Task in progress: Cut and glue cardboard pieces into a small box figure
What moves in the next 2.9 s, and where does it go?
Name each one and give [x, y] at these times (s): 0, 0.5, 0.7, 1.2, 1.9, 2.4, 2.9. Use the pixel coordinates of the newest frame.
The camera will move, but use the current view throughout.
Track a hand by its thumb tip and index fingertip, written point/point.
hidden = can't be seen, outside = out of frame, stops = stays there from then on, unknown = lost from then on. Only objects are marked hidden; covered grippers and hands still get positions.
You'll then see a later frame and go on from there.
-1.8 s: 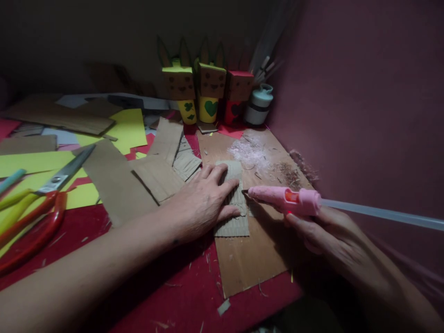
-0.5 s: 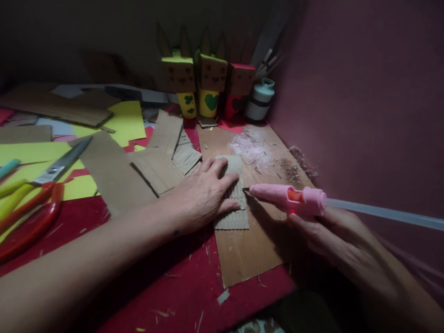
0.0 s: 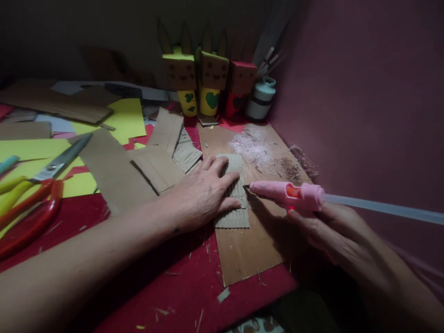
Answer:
pink hot glue gun: [290, 195] [292, 201] [293, 203] [293, 202] [297, 208] [296, 207] hidden
right hand: [293, 206]/[265, 186] [302, 213]/[264, 199] [305, 223]/[264, 202] [299, 218]/[266, 194] [294, 231]/[271, 196] [293, 230]/[270, 196] unknown

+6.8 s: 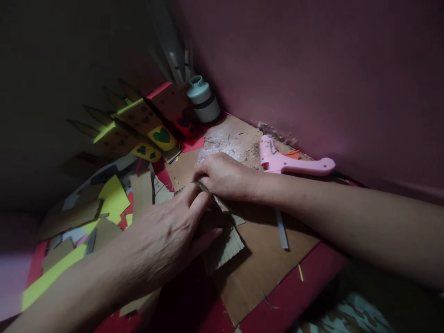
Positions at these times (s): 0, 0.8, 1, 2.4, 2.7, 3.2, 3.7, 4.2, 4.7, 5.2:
left hand: [217, 223]/[212, 214] [219, 222]/[219, 214] [218, 222]/[219, 212] [222, 218]/[223, 209] [221, 219]/[223, 206] [225, 219]/[224, 199] [227, 221]/[217, 206] [224, 224]/[213, 203] [219, 221]/[215, 214] [217, 220]/[220, 212]
right hand: [204, 181]/[195, 191] [205, 182]/[198, 192] [206, 183]/[198, 192] [205, 182]/[198, 190] [205, 180]/[197, 187] [205, 182]/[199, 189] [203, 183]/[199, 191] [199, 187]/[205, 194] stops

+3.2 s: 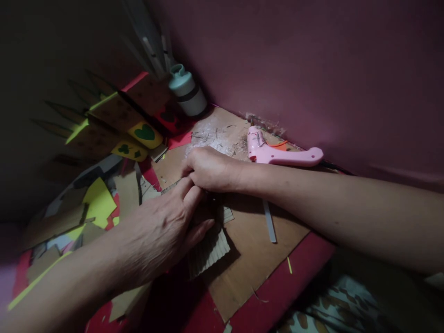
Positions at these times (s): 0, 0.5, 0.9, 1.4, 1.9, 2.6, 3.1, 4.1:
ribbed corrugated cardboard piece: [210, 245] [211, 245] [212, 245] [212, 245] [212, 244] [212, 243] [212, 242] [200, 248]
folded brown cardboard strip: [203, 212] [201, 211] [198, 214] [201, 212] [201, 212] [203, 209] [204, 208] [173, 236]
left hand: [211, 218]/[212, 197] [213, 219]/[204, 204] [211, 223]/[200, 201] [205, 219]/[202, 213] [203, 219]/[207, 211] [209, 216]/[205, 210] [213, 216]/[208, 205] [164, 197]/[166, 202]
right hand: [191, 180]/[186, 187] [188, 181]/[185, 190] [184, 186]/[190, 192] [191, 182]/[188, 193] [195, 182]/[189, 192] [194, 182]/[190, 190] [195, 181]/[189, 190] [177, 185]/[175, 190]

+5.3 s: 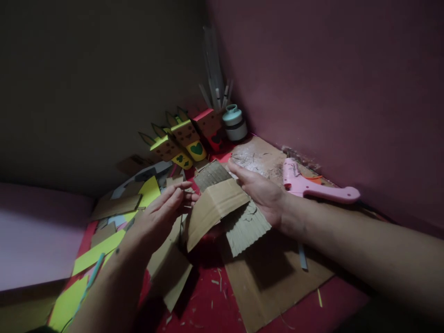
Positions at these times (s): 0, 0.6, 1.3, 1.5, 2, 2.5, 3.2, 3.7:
ribbed corrugated cardboard piece: [239, 219] [242, 215] [244, 217] [245, 216] [247, 221] [245, 222] [245, 238] [247, 243]
folded brown cardboard strip: [213, 206] [213, 200] [215, 201] [215, 203] [212, 212] [195, 220] [188, 237] [184, 248]
left hand: [183, 188]/[192, 186] [199, 209]/[198, 203] [201, 214]/[200, 206] [196, 215]/[198, 205] [194, 214]/[197, 193] [153, 192]/[182, 182] [207, 217]/[219, 201] [209, 226]/[222, 210]
right hand: [225, 162]/[200, 186] [233, 158]/[206, 180] [231, 164]/[203, 178] [231, 163]/[202, 177] [224, 168]/[203, 181] [226, 172]/[204, 188] [222, 182]/[195, 194] [220, 187]/[193, 196]

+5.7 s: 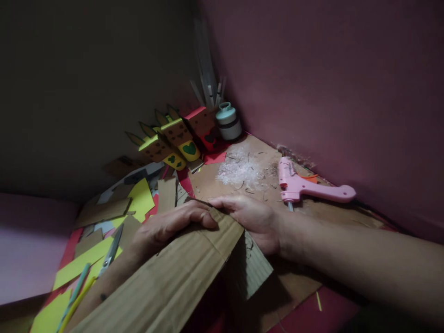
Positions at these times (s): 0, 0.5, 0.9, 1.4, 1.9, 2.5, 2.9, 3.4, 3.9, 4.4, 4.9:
ribbed corrugated cardboard piece: [247, 259] [247, 246] [247, 245] [246, 248] [246, 245] [210, 218] [203, 221] [195, 227] [201, 224] [218, 213] [222, 214]
folded brown cardboard strip: [177, 275] [182, 275] [173, 265] [172, 269] [171, 266] [123, 258] [133, 250] [147, 221] [154, 198] [174, 168] [175, 168]
right hand: [205, 211]/[178, 229] [207, 199]/[187, 213] [213, 184]/[187, 195] [209, 187]/[183, 203] [214, 182]/[187, 199] [210, 189]/[185, 182] [207, 190]/[187, 188] [199, 192]/[188, 200] [207, 185]/[190, 197] [217, 171]/[192, 189] [217, 171]/[187, 190]

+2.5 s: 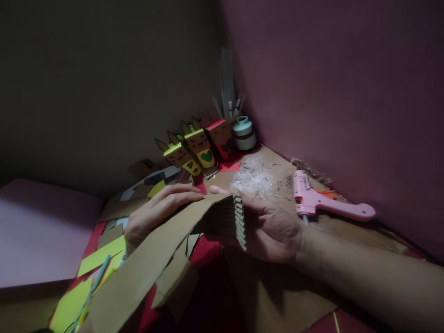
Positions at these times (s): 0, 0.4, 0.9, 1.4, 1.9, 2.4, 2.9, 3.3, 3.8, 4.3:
ribbed corrugated cardboard piece: [228, 222] [222, 224] [217, 229] [223, 227] [235, 219] [240, 220] [243, 218] [239, 222] [242, 226] [239, 227]
folded brown cardboard strip: [156, 250] [163, 244] [176, 219] [183, 199] [201, 174] [203, 174] [203, 174] [196, 174] stops
left hand: [190, 207]/[204, 200] [199, 210]/[211, 207] [205, 206]/[210, 212] [199, 204]/[205, 205] [202, 219]/[213, 192] [218, 226]/[216, 204] [219, 218]/[218, 210] [205, 202]/[213, 217] [204, 207]/[215, 205] [199, 200]/[213, 196]
right hand: [229, 195]/[207, 187] [226, 196]/[209, 193] [223, 197]/[210, 203] [232, 191]/[212, 201] [236, 179]/[213, 194] [236, 179]/[209, 194] [236, 180]/[209, 195] [231, 187]/[209, 204] [230, 190]/[208, 204] [229, 189]/[202, 205]

